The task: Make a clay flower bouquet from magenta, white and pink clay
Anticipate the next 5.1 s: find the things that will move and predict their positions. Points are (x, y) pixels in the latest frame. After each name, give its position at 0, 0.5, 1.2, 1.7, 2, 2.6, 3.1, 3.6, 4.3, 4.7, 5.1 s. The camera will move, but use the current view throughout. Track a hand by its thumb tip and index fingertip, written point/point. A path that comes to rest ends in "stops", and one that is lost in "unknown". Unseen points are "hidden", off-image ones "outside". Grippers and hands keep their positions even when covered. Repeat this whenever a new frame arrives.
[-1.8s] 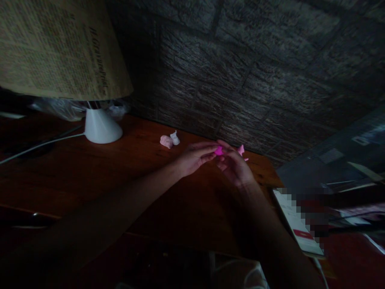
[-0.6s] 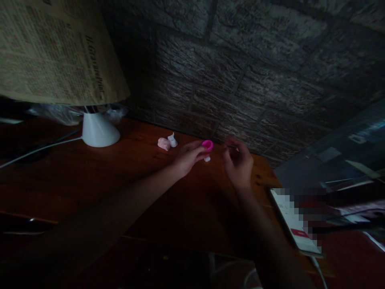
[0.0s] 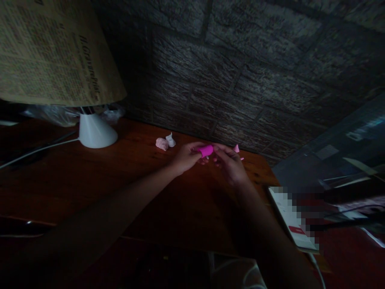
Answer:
left hand: (207, 154)/(212, 148) (207, 144)/(205, 146) (213, 147)/(210, 152) (214, 150)/(213, 153) (213, 150)/(211, 152) (213, 152)/(209, 154) (207, 152)/(202, 155) (207, 151)/(198, 154) (210, 149)/(203, 156) (211, 149)/(203, 155) (210, 151)/(199, 154)
right hand: (214, 148)/(211, 147) (218, 147)/(216, 147) (216, 149)/(215, 143) (214, 149)/(213, 145) (213, 150)/(211, 145) (210, 155)/(206, 151) (205, 156)/(203, 149) (207, 156)/(206, 148) (207, 155)/(205, 148) (207, 155)/(206, 145) (216, 152)/(211, 146)

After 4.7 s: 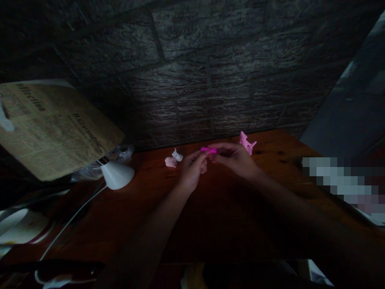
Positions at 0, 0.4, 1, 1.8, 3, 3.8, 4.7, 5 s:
magenta clay piece: (209, 150) (207, 153) (209, 152) (208, 154) (208, 154) (214, 150) stops
left hand: (210, 150)/(207, 160) (210, 153)/(202, 161) (213, 151)/(206, 158) (213, 154)/(204, 161) (215, 151)/(208, 159) (209, 144)/(203, 165) (200, 142)/(222, 153) (222, 158)/(219, 155)
right hand: (208, 159)/(205, 149) (215, 152)/(209, 148) (213, 159)/(208, 147) (212, 155)/(208, 150) (213, 154)/(211, 151) (216, 145)/(217, 147) stops

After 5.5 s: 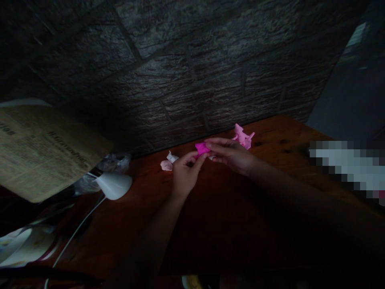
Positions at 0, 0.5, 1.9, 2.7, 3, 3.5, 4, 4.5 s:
left hand: (206, 155)/(205, 156) (205, 152)/(202, 154) (206, 153)/(204, 157) (202, 149)/(201, 153) (199, 148)/(195, 159) (200, 151)/(196, 159) (198, 151)/(193, 158) (201, 152)/(195, 160)
right hand: (205, 146)/(204, 142) (205, 148)/(204, 142) (204, 149)/(203, 145) (204, 145)/(203, 145) (201, 151)/(201, 151) stops

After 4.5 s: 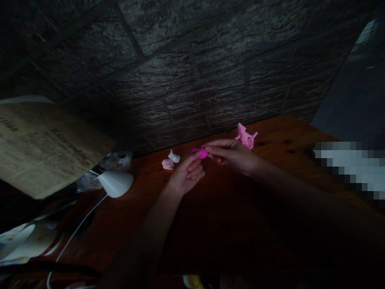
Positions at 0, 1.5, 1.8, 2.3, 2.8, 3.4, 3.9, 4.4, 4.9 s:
left hand: (203, 151)/(197, 159) (206, 152)/(204, 151) (206, 151)/(202, 156) (200, 148)/(198, 157) (204, 150)/(200, 157) (203, 150)/(199, 156) (203, 151)/(199, 158) (204, 151)/(201, 156) (206, 155)/(205, 157)
right hand: (206, 150)/(201, 149) (206, 146)/(202, 146) (205, 146)/(200, 148) (205, 150)/(201, 148) (204, 150)/(200, 148) (202, 157)/(197, 149) (202, 156)/(198, 152) (204, 152)/(199, 146) (204, 153)/(199, 148)

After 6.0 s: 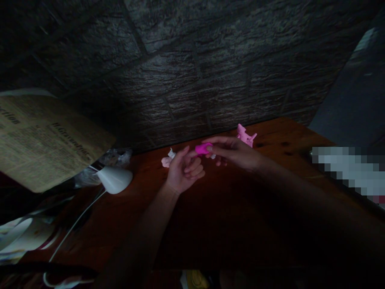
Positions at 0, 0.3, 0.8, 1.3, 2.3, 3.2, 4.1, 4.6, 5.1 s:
left hand: (190, 143)/(204, 155) (187, 142)/(206, 152) (184, 141)/(207, 152) (186, 140)/(209, 153) (188, 142)/(217, 148) (201, 145)/(197, 159) (203, 149)/(201, 156) (201, 149)/(195, 157) (204, 148)/(199, 155)
right hand: (205, 150)/(200, 144) (204, 149)/(200, 146) (204, 151)/(200, 146) (206, 145)/(202, 147) (206, 146)/(203, 148) (206, 142)/(200, 147) (203, 157)/(197, 149) (202, 156)/(197, 148) (201, 158)/(198, 153)

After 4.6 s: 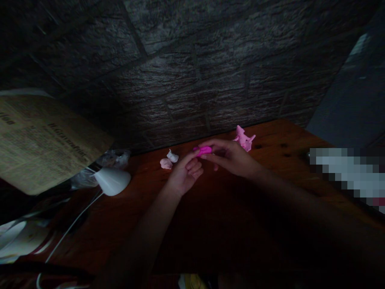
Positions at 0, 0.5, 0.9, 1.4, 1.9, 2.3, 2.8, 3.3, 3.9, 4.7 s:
left hand: (200, 150)/(195, 158) (203, 150)/(199, 157) (207, 150)/(201, 157) (207, 153)/(203, 154) (205, 152)/(204, 157) (204, 151)/(203, 153) (207, 155)/(204, 159) (209, 155)/(204, 160) (207, 152)/(205, 162) (205, 151)/(199, 157)
right hand: (202, 158)/(196, 149) (201, 160)/(197, 155) (202, 158)/(199, 153) (202, 158)/(200, 156) (201, 160)/(198, 154) (204, 155)/(195, 149) (204, 156)/(200, 153) (204, 151)/(201, 151) (205, 155)/(204, 152) (205, 146)/(203, 154)

